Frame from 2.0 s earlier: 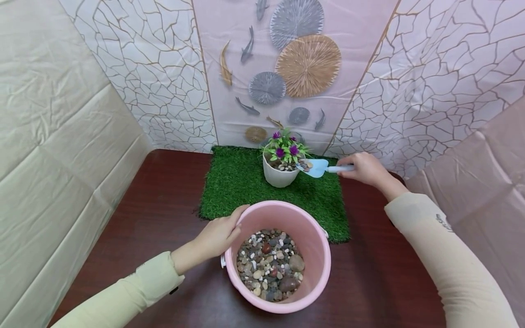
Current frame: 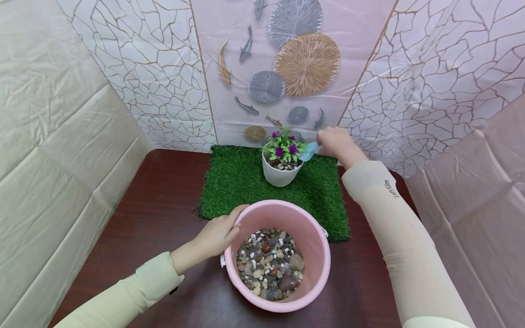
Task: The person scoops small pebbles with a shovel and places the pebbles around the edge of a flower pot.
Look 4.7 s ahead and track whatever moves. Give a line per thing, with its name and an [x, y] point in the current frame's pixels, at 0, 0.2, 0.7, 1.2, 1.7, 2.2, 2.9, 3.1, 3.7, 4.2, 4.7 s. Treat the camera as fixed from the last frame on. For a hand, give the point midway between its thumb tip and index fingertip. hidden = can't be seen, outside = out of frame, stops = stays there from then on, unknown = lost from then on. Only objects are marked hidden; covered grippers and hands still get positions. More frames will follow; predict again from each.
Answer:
light blue shovel: [313, 149] [313, 149] [317, 153] [315, 161] [300, 176] [281, 228] [272, 254] [272, 254] [266, 253] [262, 250] [261, 249]
right hand: [324, 149] [326, 148] [333, 152] [338, 161] [329, 176] [306, 225] [299, 248] [299, 247] [289, 244] [282, 239] [280, 237]

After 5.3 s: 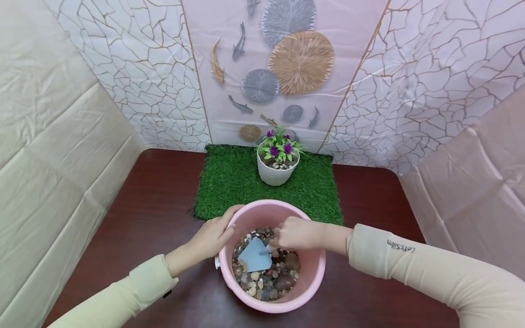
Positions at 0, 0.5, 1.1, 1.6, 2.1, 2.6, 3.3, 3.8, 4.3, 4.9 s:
light blue shovel: [259, 253] [259, 255] [259, 252] [269, 245] [262, 247] [257, 252] [257, 244] [261, 241] [266, 236] [277, 225]
scoop of small pebbles: hidden hidden hidden hidden hidden [246, 262] [243, 255] [246, 250] [249, 245] [259, 234]
right hand: [282, 243] [280, 245] [283, 241] [287, 232] [282, 235] [276, 243] [278, 234] [284, 230] [289, 228] [302, 218]

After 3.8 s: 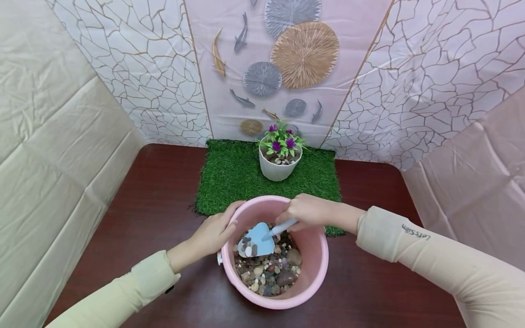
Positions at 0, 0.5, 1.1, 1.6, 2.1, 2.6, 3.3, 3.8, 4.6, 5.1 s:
light blue shovel: [264, 238] [269, 233] [280, 222] [287, 203] [294, 188] [301, 178] [300, 172] [293, 168] [286, 163] [284, 160]
scoop of small pebbles: [249, 247] [252, 242] [261, 231] [267, 207] [274, 188] [280, 174] [282, 168] [276, 165] [273, 160] [271, 159]
right hand: [287, 227] [293, 225] [306, 215] [318, 199] [325, 188] [326, 181] [322, 174] [313, 172] [303, 166] [300, 163]

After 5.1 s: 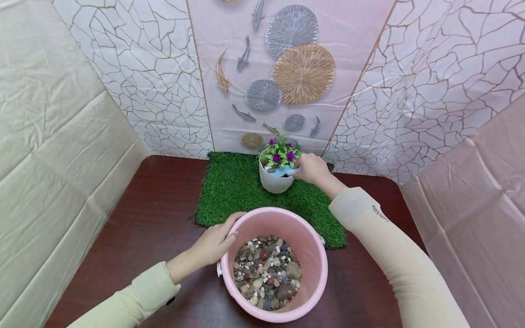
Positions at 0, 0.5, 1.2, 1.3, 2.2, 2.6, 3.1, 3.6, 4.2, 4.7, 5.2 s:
light blue shovel: [284, 171] [281, 170] [282, 169] [283, 169] [288, 179] [290, 194] [298, 196] [293, 181] [291, 177] [292, 178] [292, 186]
right hand: [299, 175] [297, 172] [300, 170] [301, 171] [309, 184] [316, 197] [325, 201] [313, 186] [308, 179] [309, 179] [315, 188]

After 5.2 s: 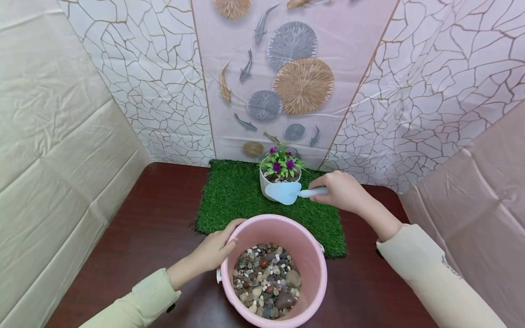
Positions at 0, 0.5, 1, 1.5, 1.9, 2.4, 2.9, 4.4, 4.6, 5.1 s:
light blue shovel: [292, 192] [287, 214] [286, 224] [281, 233] [275, 243] [271, 258] [266, 262] [261, 261] [263, 260] [265, 254]
scoop of small pebbles: hidden hidden hidden hidden hidden hidden hidden [242, 271] [243, 268] [245, 260]
right hand: [314, 195] [315, 213] [314, 223] [305, 231] [299, 239] [293, 250] [288, 252] [284, 254] [285, 251] [289, 246]

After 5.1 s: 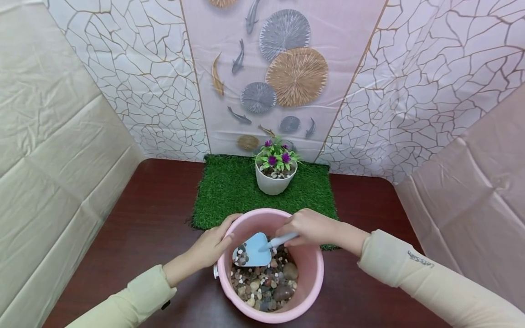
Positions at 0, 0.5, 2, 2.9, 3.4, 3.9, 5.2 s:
light blue shovel: [262, 249] [269, 239] [286, 196] [291, 187] [292, 182] [291, 178] [284, 173]
scoop of small pebbles: [241, 255] [248, 245] [265, 195] [273, 184] [274, 178] [273, 174] hidden
right hand: [285, 240] [295, 234] [313, 194] [313, 188] [311, 184] [307, 180] [301, 173]

